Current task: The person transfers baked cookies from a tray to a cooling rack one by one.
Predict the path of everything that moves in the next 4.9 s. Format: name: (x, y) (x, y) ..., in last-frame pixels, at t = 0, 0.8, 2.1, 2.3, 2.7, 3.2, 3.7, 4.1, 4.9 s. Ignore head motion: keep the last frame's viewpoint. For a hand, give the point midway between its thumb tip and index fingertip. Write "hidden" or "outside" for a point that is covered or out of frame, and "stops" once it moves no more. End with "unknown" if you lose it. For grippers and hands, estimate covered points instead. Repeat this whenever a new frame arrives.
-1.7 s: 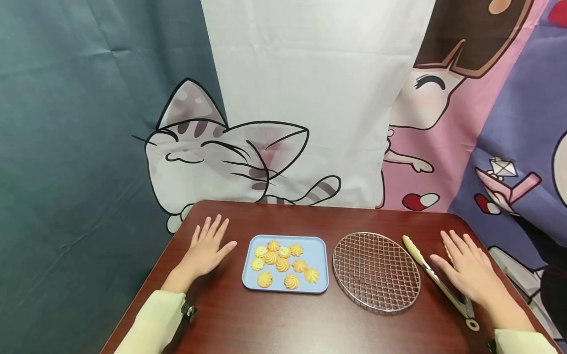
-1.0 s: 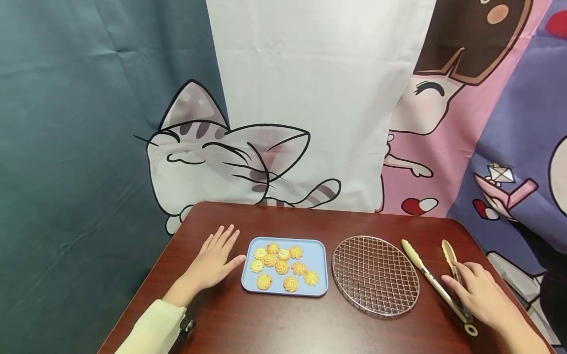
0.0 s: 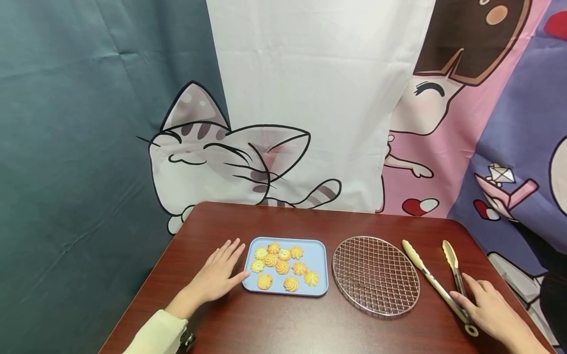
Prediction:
metal tongs with yellow tips: (445, 279) (445, 279) (446, 279) (445, 278) (449, 276) (452, 270) (446, 265) (436, 264) (417, 265)
right hand: (460, 284) (455, 284) (451, 296) (453, 293) (458, 286) (464, 279) (458, 273) (447, 271) (423, 272)

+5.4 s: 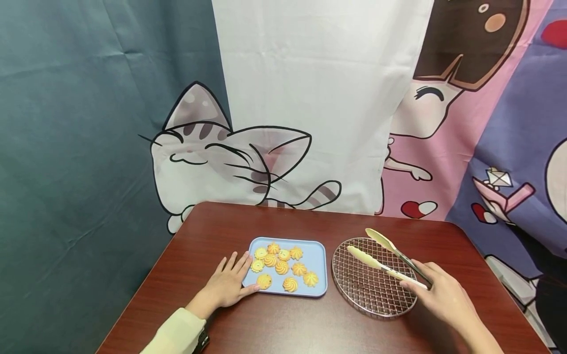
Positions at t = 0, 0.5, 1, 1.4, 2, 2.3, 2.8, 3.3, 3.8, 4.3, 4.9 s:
metal tongs with yellow tips: (401, 268) (390, 269) (378, 267) (366, 265) (353, 262) (347, 261) (341, 259) (337, 257) (334, 254) stops
right hand: (407, 272) (395, 272) (384, 271) (372, 268) (356, 265) (350, 264) (343, 263) (339, 261) (336, 257) stops

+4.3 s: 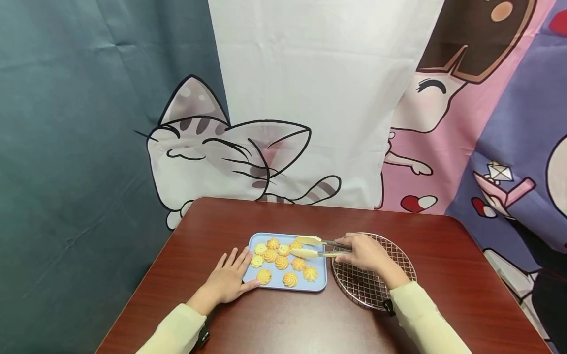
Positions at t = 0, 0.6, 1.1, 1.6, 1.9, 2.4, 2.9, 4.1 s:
metal tongs with yellow tips: (332, 250) (333, 250) (333, 251) (341, 252) (348, 253) (363, 255) (378, 258) (400, 262)
golden star-shaped cookie: (296, 247) (297, 246) (297, 245) (303, 246) (311, 244) (325, 245) (338, 247) (360, 247)
right hand: (336, 251) (337, 251) (339, 254) (348, 256) (357, 258) (373, 261) (387, 264) (408, 267)

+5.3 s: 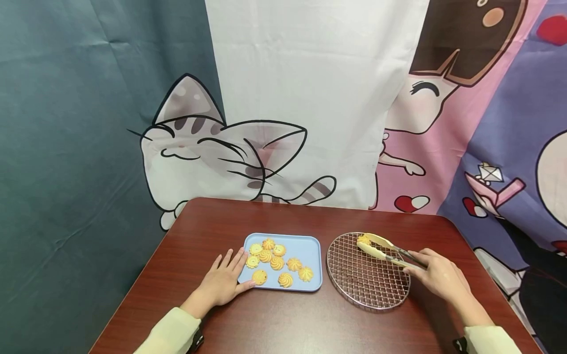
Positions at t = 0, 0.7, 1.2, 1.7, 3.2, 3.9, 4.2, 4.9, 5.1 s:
metal tongs with yellow tips: (401, 258) (401, 256) (392, 255) (380, 258) (355, 273) (346, 274) (343, 274) stops
right hand: (407, 263) (406, 263) (398, 261) (389, 263) (363, 279) (356, 278) (353, 278) stops

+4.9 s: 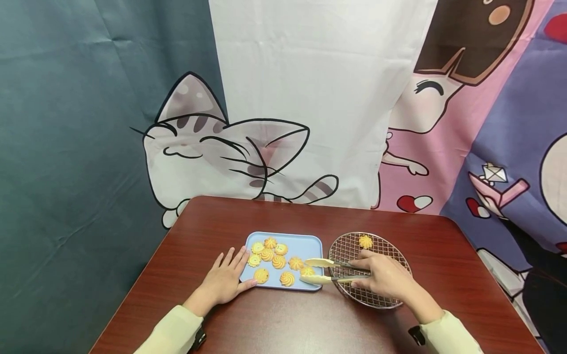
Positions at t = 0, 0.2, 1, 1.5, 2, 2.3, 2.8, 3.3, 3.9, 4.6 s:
metal tongs with yellow tips: (342, 272) (342, 272) (343, 273) (345, 271) (351, 268) (356, 266) (367, 262) (375, 258) (382, 255) (385, 251)
yellow star-shaped cookie: (307, 271) (307, 271) (307, 270) (309, 268) (314, 262) (318, 260) (329, 254) (338, 248) (346, 244) (351, 241)
right hand: (351, 276) (351, 277) (352, 279) (356, 277) (362, 273) (366, 272) (377, 267) (385, 263) (391, 259) (394, 256)

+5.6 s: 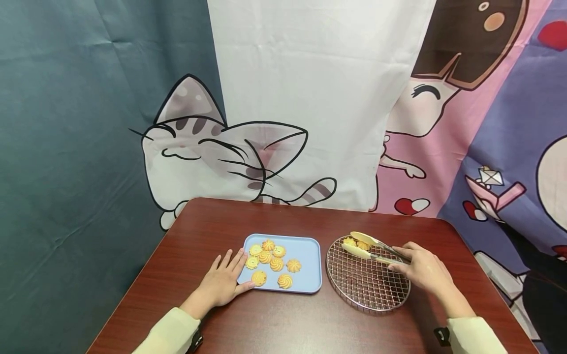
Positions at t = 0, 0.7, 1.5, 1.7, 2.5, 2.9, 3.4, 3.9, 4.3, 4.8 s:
metal tongs with yellow tips: (384, 254) (376, 256) (359, 262) (355, 263) (342, 267) (338, 268) (332, 268) (329, 268) stops
right hand: (392, 259) (385, 261) (368, 266) (365, 268) (352, 271) (346, 272) (341, 273) (337, 273) stops

